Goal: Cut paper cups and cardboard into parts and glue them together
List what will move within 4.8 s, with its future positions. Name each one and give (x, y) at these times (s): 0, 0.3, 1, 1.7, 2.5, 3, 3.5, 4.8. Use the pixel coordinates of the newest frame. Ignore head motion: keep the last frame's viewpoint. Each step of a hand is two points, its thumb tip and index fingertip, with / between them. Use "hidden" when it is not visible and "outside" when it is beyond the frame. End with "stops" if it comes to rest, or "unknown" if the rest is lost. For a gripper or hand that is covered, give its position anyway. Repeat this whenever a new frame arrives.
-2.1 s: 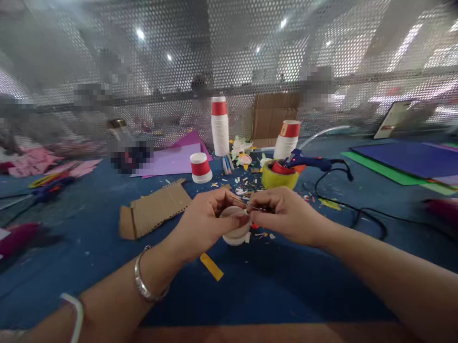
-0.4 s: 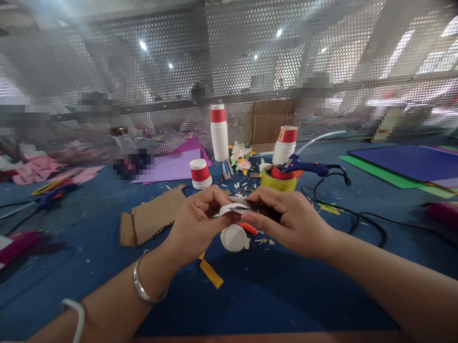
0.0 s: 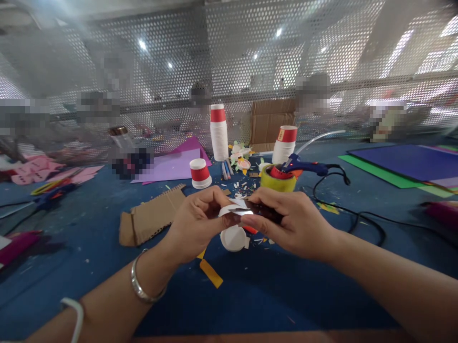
white paper cup base: (233, 211) (233, 210) (233, 211) (229, 212) (231, 210) (235, 231) (227, 198) (225, 198)
small dark metal snips: (258, 209) (257, 208) (256, 206) (247, 200) (256, 202) (256, 205) (247, 200) (246, 201)
left hand: (249, 218)/(227, 215) (248, 215)/(228, 213) (246, 212)/(231, 211) (245, 205)/(236, 210) (249, 214)/(241, 214) (242, 207)/(245, 214) (238, 213)/(233, 187) (234, 211)/(237, 187)
right hand: (241, 219)/(254, 220) (241, 218)/(257, 219) (243, 213)/(260, 220) (245, 192)/(256, 205) (240, 205)/(253, 210) (241, 212)/(254, 216) (245, 198)/(258, 215) (243, 205)/(272, 219)

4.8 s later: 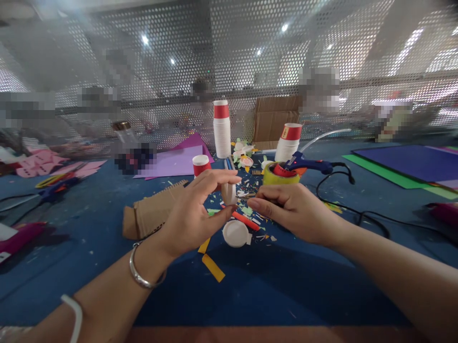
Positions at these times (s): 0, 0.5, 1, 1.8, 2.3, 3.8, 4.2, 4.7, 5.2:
white paper cup base: (228, 193) (230, 204) (231, 208) (233, 209) (233, 211) (222, 196) (220, 207) (222, 218) (222, 196)
white paper cup base: (235, 233) (235, 233) (235, 233) (235, 233) (235, 233) (235, 233) (234, 235) (238, 214) (237, 227)
small dark metal snips: (250, 196) (258, 196) (257, 195) (257, 197) (250, 196) (261, 204) (252, 231) (257, 221) (255, 229)
left hand: (237, 207)/(241, 182) (240, 195)/(243, 201) (244, 199)/(245, 208) (245, 200)/(246, 211) (246, 203)/(245, 211) (231, 199)/(229, 186) (226, 199)/(226, 190) (228, 197)/(228, 211) (219, 188)/(222, 185)
right hand: (246, 200)/(275, 215) (246, 203)/(262, 209) (249, 200)/(264, 212) (251, 200)/(262, 213) (249, 192)/(260, 205) (244, 209)/(255, 216) (245, 246)/(247, 241) (259, 230)/(252, 232) (260, 237)/(252, 239)

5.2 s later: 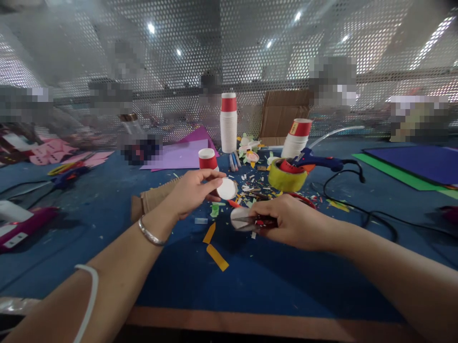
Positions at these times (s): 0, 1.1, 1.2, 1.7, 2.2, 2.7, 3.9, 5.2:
white paper cup base: (242, 219) (251, 232) (250, 221) (253, 202) (254, 200) (251, 197) (249, 188) (239, 178)
small dark metal snips: (259, 222) (258, 213) (261, 202) (269, 189) (270, 188) (268, 182) (268, 178) (253, 191)
left hand: (225, 180)/(228, 178) (226, 181)/(229, 175) (228, 182)/(231, 177) (249, 203)/(257, 198) (262, 212)/(262, 198) (252, 209)/(258, 196) (249, 203)/(239, 193) (239, 196)/(234, 185)
right hand: (264, 230)/(256, 232) (253, 217)/(255, 220) (251, 206)/(254, 211) (259, 194)/(260, 191) (260, 192)/(261, 189) (255, 186)/(259, 187) (260, 185)/(260, 185) (249, 195)/(262, 210)

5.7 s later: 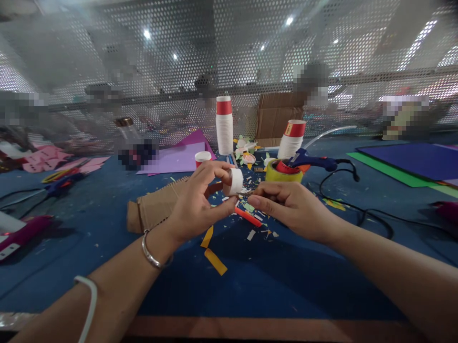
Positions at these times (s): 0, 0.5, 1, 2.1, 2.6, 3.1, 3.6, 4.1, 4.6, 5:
white paper cup base: (233, 182) (233, 183) (233, 183) (229, 188) (239, 216) (239, 227) (239, 230) (240, 210) (235, 197) (238, 202)
small dark metal snips: (250, 193) (250, 195) (251, 192) (249, 191) (260, 203) (260, 207) (261, 199) (263, 192) (260, 197) (262, 202)
left hand: (236, 199)/(231, 190) (235, 199)/(230, 191) (234, 201)/(230, 189) (233, 197)/(230, 189) (248, 204)/(251, 214) (248, 215)/(243, 221) (253, 216)/(247, 224) (255, 208)/(246, 209) (250, 206)/(242, 206) (250, 211)/(243, 214)
right hand: (247, 198)/(260, 214) (246, 201)/(258, 215) (250, 191)/(265, 207) (250, 192)/(268, 205) (249, 210)/(257, 213) (244, 216)/(260, 223) (252, 218)/(263, 226) (252, 201)/(265, 208) (247, 203)/(257, 210) (247, 211)/(263, 214)

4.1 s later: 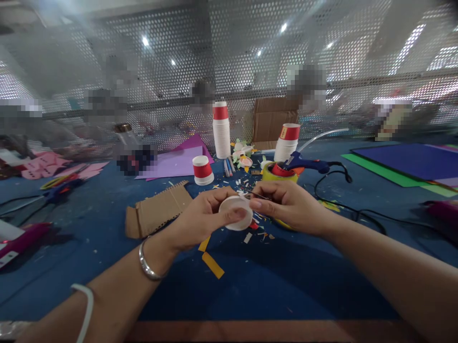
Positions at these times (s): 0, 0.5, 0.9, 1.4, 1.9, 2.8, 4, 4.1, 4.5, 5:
white paper cup base: (235, 213) (231, 201) (233, 205) (234, 207) (233, 211) (232, 208) (238, 221) (237, 222) (233, 220) (220, 190)
small dark metal snips: (258, 196) (255, 200) (257, 205) (258, 206) (257, 204) (248, 194) (258, 194) (258, 196) (256, 197) (241, 199)
left hand: (250, 211)/(242, 213) (245, 209)/(238, 210) (245, 215)/(239, 218) (246, 217)/(238, 220) (246, 216)/(236, 218) (247, 213)/(241, 212) (250, 248)/(249, 228) (248, 247)/(246, 225) (249, 256)/(234, 227) (236, 205)/(224, 200)
right hand: (246, 205)/(260, 211) (243, 207)/(253, 213) (242, 215)/(258, 217) (243, 215)/(266, 220) (243, 209)/(266, 219) (250, 184)/(261, 205) (246, 209)/(247, 207) (246, 211)/(248, 208) (244, 211)/(244, 203) (240, 205)/(244, 214)

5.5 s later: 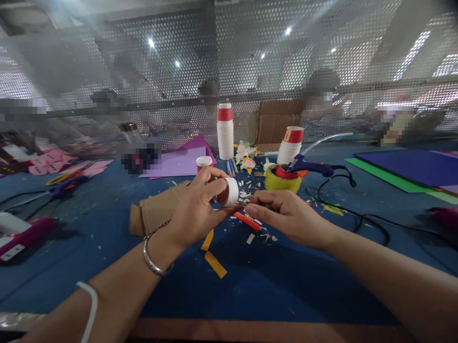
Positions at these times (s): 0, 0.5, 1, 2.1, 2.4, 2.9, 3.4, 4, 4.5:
white paper cup base: (228, 191) (228, 195) (230, 195) (231, 197) (230, 198) (226, 196) (231, 218) (235, 238) (238, 214)
small dark metal snips: (244, 203) (243, 204) (245, 202) (249, 196) (248, 197) (250, 194) (254, 213) (255, 217) (252, 200)
left hand: (237, 203)/(228, 203) (238, 207)/(221, 210) (243, 210)/(224, 210) (239, 208)/(244, 188) (237, 208)/(245, 189) (235, 202)/(235, 193) (239, 223)/(242, 224) (253, 247)/(246, 247) (254, 216)/(239, 225)
right hand: (245, 208)/(265, 221) (243, 206)/(263, 222) (245, 206)/(264, 222) (247, 200)/(266, 216) (247, 201)/(267, 217) (248, 197)/(265, 208) (245, 218)/(247, 220) (243, 229)/(263, 236) (249, 206)/(255, 215)

